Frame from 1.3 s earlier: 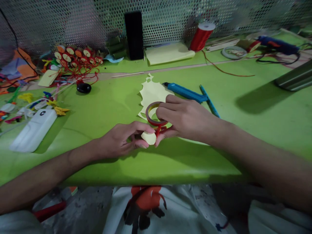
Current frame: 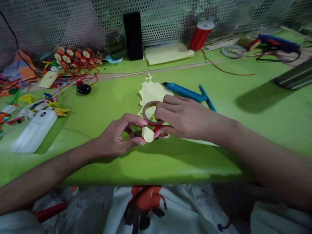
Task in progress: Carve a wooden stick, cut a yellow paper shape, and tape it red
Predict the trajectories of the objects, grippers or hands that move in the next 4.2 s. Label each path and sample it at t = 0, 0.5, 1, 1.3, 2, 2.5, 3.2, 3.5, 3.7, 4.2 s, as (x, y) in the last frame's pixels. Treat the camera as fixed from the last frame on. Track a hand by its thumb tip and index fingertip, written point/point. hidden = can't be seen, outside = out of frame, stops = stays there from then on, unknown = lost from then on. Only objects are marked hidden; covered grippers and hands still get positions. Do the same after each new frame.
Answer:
wooden stick with yellow paper cap: (145, 134) (146, 138) (148, 137) (148, 139) (149, 141) (150, 142) (149, 140) (146, 132) (137, 118) (132, 112)
red tape roll: (154, 113) (153, 116) (154, 116) (153, 117) (153, 117) (153, 118) (154, 114) (157, 110) (162, 104) (163, 104)
left hand: (146, 143)/(147, 126) (147, 146)/(150, 135) (146, 144)/(150, 133) (145, 144)/(151, 137) (147, 145)/(154, 137) (148, 146)/(155, 139) (146, 145)/(154, 136) (145, 144)/(149, 128) (141, 129)/(139, 114) (140, 118)/(134, 108)
right hand: (152, 135)/(158, 121) (152, 136)/(158, 124) (154, 139)/(157, 125) (156, 140)/(159, 126) (155, 139)/(161, 127) (156, 143)/(160, 127) (155, 140)/(162, 126) (153, 138)/(165, 121) (151, 128)/(165, 114) (147, 119)/(165, 112)

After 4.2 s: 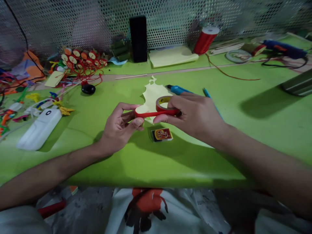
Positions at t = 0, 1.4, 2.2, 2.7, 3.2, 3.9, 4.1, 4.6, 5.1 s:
wooden stick with yellow paper cap: (137, 113) (140, 122) (136, 120) (139, 128) (137, 131) (140, 132) (142, 134) (145, 136) (145, 135)
red tape roll: (168, 107) (165, 111) (164, 115) (162, 115) (161, 115) (160, 111) stops
left hand: (145, 120)/(138, 110) (143, 133)/(149, 122) (141, 128)/(142, 122) (143, 136)/(150, 123) (143, 138)/(146, 129) (148, 141)/(149, 130) (150, 143)/(149, 131) (149, 145)/(153, 137) (150, 146)/(152, 134)
right hand: (152, 121)/(169, 115) (151, 125)/(166, 120) (148, 130)/(164, 124) (147, 125)/(159, 118) (148, 127)/(160, 120) (147, 130)/(163, 121) (150, 127)/(165, 122) (153, 127)/(163, 121) (151, 127)/(162, 121)

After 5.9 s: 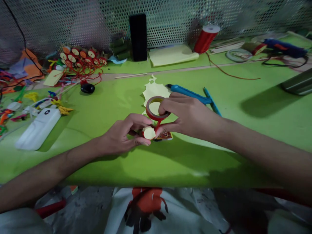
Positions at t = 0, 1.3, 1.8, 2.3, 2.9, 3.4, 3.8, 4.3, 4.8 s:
wooden stick with yellow paper cap: (146, 133) (141, 125) (144, 129) (146, 131) (146, 130) (147, 133) (149, 133) (151, 134) (153, 134)
red tape roll: (158, 109) (155, 104) (156, 111) (151, 107) (154, 105) (152, 106) (148, 104) (155, 105) (158, 108)
left hand: (151, 144)/(151, 125) (142, 133)/(141, 120) (144, 138)/(144, 124) (149, 139)/(147, 133) (149, 139)/(152, 127) (152, 142)/(150, 129) unknown
right hand: (151, 127)/(162, 118) (146, 124)/(163, 111) (146, 130)/(165, 116) (149, 125)/(160, 113) (147, 124)/(162, 114) (147, 126)/(161, 114) (146, 121)/(157, 113) (153, 127)/(162, 116) (155, 130)/(163, 119)

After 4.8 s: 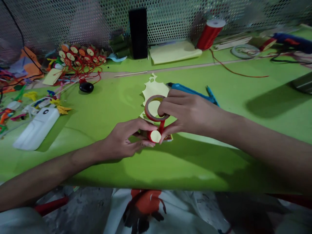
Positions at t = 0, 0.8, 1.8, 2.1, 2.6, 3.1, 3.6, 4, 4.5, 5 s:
wooden stick with yellow paper cap: (152, 135) (149, 132) (143, 126) (143, 127) (148, 134) (145, 130) (151, 135) (147, 128) (148, 132) (147, 133)
red tape roll: (157, 109) (154, 108) (152, 106) (153, 108) (154, 110) (156, 109) (159, 111) (159, 101) (152, 110) (152, 107)
left hand: (154, 147)/(157, 131) (149, 142)/(152, 125) (145, 138)/(145, 121) (143, 139)/(146, 121) (150, 149)/(153, 128) (149, 140)/(149, 124) (155, 148)/(154, 132) (149, 136)/(156, 120) (143, 136)/(152, 131) (142, 139)/(149, 135)
right hand: (153, 131)/(162, 119) (152, 124)/(159, 119) (149, 126)/(156, 118) (150, 123)/(158, 120) (151, 127)/(160, 121) (153, 124)/(160, 120) (154, 131)/(165, 122) (154, 126)/(159, 115) (166, 129)/(142, 112) (169, 133)/(135, 110)

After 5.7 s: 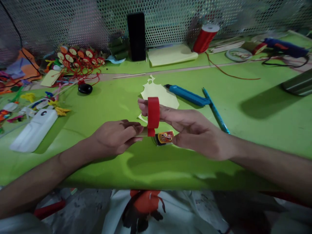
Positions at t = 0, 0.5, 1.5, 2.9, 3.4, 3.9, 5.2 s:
wooden stick with yellow paper cap: (143, 131) (134, 124) (124, 111) (123, 112) (129, 123) (129, 120) (130, 129)
red tape roll: (154, 112) (146, 124) (142, 130) (145, 134) (149, 132) (147, 128) (153, 131)
left hand: (140, 139)/(141, 132) (137, 129)/(134, 124) (129, 118)/(125, 109) (131, 118)/(122, 109) (134, 130)/(129, 119) (134, 126)/(127, 118) (142, 134)/(140, 121)
right hand: (169, 138)/(140, 123) (158, 146)/(138, 148) (160, 139)/(140, 150) (161, 142)/(150, 160) (163, 133)/(148, 142) (147, 132)/(152, 139) (143, 148)/(161, 143)

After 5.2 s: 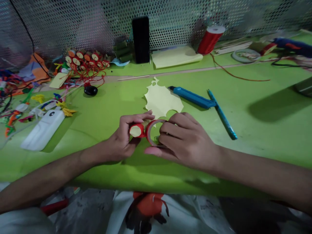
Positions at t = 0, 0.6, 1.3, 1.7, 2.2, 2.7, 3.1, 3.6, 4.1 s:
wooden stick with yellow paper cap: (134, 131) (134, 133) (134, 133) (133, 132) (130, 124) (130, 123) (128, 122) (128, 121) (130, 123)
red tape roll: (157, 133) (156, 134) (155, 128) (153, 127) (142, 130) (139, 134) (140, 131) (140, 130) (140, 127)
blue utility knife: (193, 98) (193, 98) (193, 98) (193, 98) (193, 98) (188, 93) (176, 109) (157, 131) (153, 129)
left hand: (146, 136)/(144, 123) (143, 146)/(144, 125) (146, 144)/(141, 127) (144, 138)/(139, 124) (142, 132)/(140, 119) (140, 131)/(143, 116) (132, 129)/(135, 118) (131, 126)/(144, 119) (143, 131)/(142, 116)
right hand: (147, 149)/(165, 145) (145, 153)/(164, 148) (146, 148)/(167, 142) (146, 149)/(161, 141) (162, 107)/(164, 110) (181, 95)/(185, 90) (174, 115)/(174, 104) (173, 130)/(160, 129) (170, 129)/(156, 128)

